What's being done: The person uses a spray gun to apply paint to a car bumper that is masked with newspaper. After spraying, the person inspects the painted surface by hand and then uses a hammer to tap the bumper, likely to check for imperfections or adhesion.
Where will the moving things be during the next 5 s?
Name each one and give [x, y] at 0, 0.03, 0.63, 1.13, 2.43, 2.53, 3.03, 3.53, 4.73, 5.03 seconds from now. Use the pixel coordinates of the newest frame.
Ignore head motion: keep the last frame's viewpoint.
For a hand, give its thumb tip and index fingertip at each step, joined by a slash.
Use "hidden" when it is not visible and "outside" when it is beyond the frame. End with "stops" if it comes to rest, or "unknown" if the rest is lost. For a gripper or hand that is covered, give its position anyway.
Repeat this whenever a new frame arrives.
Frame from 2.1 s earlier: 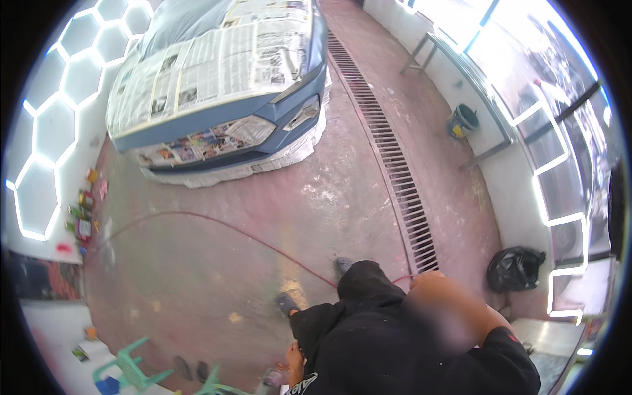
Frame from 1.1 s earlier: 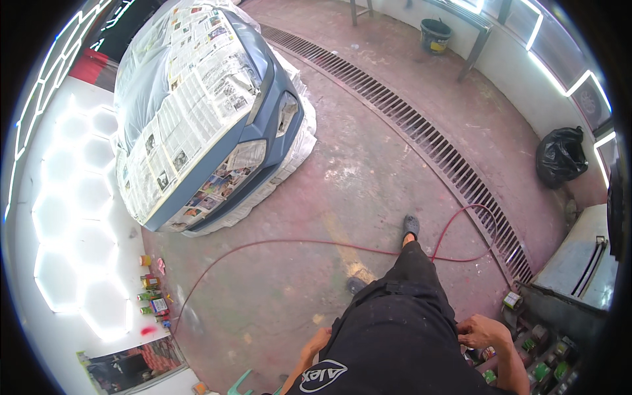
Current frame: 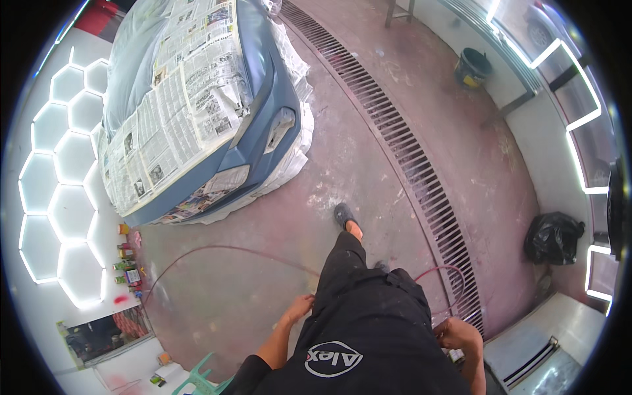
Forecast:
left hand: [313, 300]/[318, 301] [312, 290]/[317, 292] [286, 238]/[291, 237] [328, 205]/[330, 210] [263, 195]/[269, 198] [263, 196]/[269, 199] [261, 193]/[266, 196] [262, 190]/[267, 193] [261, 125]/[267, 127] [261, 113]/[265, 114]
right hand: [439, 344]/[432, 340] [440, 337]/[433, 333] [437, 207]/[434, 210] [375, 74]/[372, 81] [278, 70]/[271, 81] [278, 70]/[270, 80] [279, 72]/[270, 80] [279, 72]/[269, 80] [273, 81]/[271, 88] [277, 83]/[278, 88]

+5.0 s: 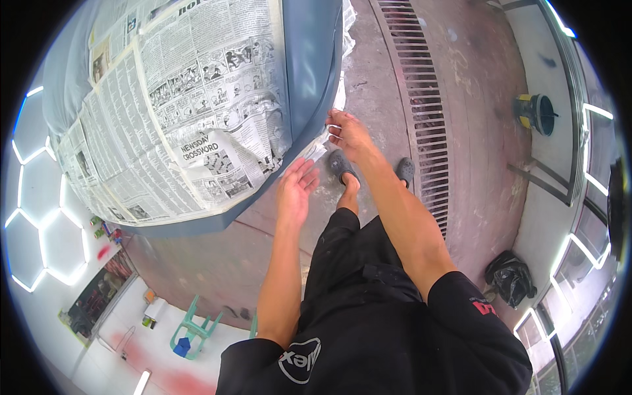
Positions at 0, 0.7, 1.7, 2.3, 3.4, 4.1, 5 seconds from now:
left hand: [299, 172]/[300, 159] [306, 149]/[298, 134] [307, 148]/[294, 137] [306, 152]/[296, 140] [421, 232]/[410, 220] [465, 292]/[467, 278] unknown
right hand: [331, 110]/[328, 114] [328, 102]/[326, 113] [318, 98]/[321, 115] [344, 110]/[339, 120] [454, 179]/[453, 177] [473, 193]/[467, 177] [539, 194]/[534, 183]

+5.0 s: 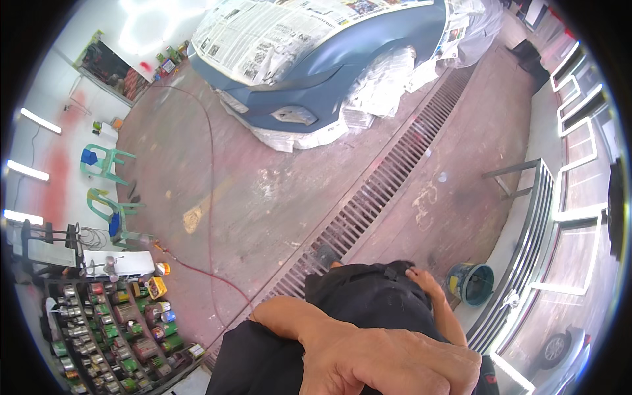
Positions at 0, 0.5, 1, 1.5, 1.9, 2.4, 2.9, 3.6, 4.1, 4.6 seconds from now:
right hand: [403, 270]/[406, 268] [455, 296]/[452, 295] [459, 290]/[454, 291] [472, 231]/[469, 234] [466, 159]/[466, 165] [421, 96]/[422, 100] [411, 80]/[413, 88] [405, 73]/[408, 79] [399, 70]/[407, 78] [404, 73]/[410, 80]

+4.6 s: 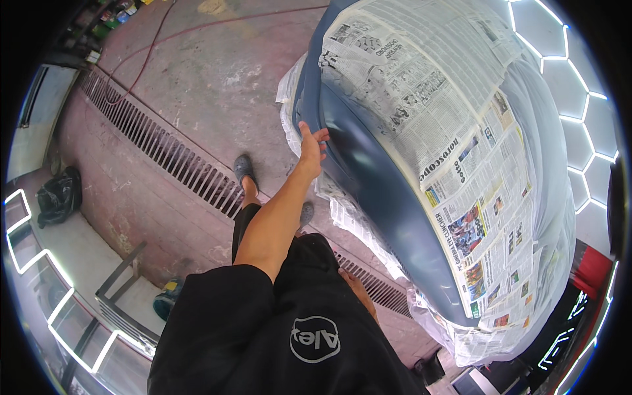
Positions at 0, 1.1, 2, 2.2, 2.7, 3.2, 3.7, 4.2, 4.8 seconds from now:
left hand: [302, 122]/[328, 131] [299, 119]/[328, 130] [301, 114]/[327, 125] [301, 117]/[326, 124] [305, 115]/[327, 123] [225, 173]/[234, 182] [180, 192]/[185, 197] [177, 131]/[184, 138] [277, 60]/[275, 76]
right hand: [341, 270]/[335, 273] [348, 268]/[343, 274] [349, 270]/[342, 275] [349, 271]/[343, 275] [347, 271]/[342, 275] [334, 258]/[331, 262] [291, 198]/[296, 204] [271, 149]/[270, 159] [285, 157]/[275, 155]

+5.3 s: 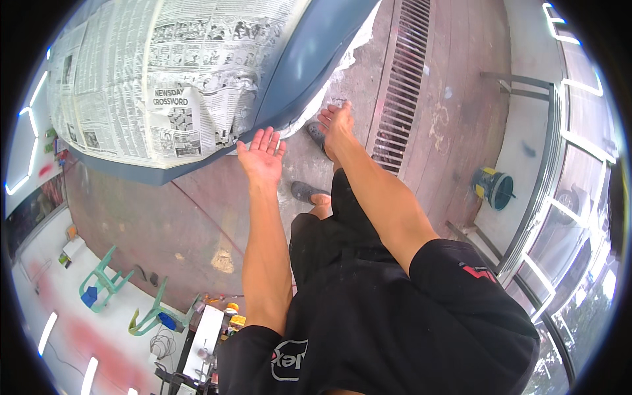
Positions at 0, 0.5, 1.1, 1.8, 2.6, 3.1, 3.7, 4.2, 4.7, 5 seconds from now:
left hand: [236, 143]/[260, 131] [259, 191]/[265, 193] [299, 254]/[290, 247] [307, 256]/[305, 237] [306, 231]/[307, 220] [305, 230]/[303, 218] [290, 210]/[289, 200] [286, 200]/[286, 190] [262, 156]/[268, 143] [249, 141]/[255, 119]
right hand: [345, 101]/[325, 107] [365, 166]/[368, 169] [367, 222]/[383, 217] [332, 195]/[333, 185] [344, 187]/[345, 169] [332, 183]/[332, 165] [323, 167]/[329, 156] [321, 161]/[323, 155] [329, 109]/[324, 118] [318, 91]/[315, 105]

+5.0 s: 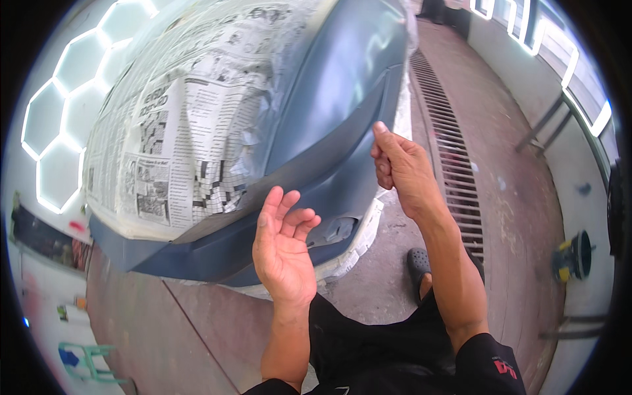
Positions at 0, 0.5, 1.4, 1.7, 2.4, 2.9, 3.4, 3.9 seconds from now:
left hand: [259, 219]/[277, 190] [256, 207]/[265, 179] [254, 202]/[264, 178] [253, 203]/[263, 178] [251, 204]/[258, 177] [264, 205]/[253, 195] [286, 128]/[305, 115] [285, 131]/[302, 118]
right hand: [378, 124]/[377, 158] [360, 113]/[363, 151] [345, 110]/[349, 155] [348, 110]/[349, 155] [300, 163]/[337, 114] [422, 182]/[413, 174] [421, 176]/[412, 169] [419, 176]/[410, 170]

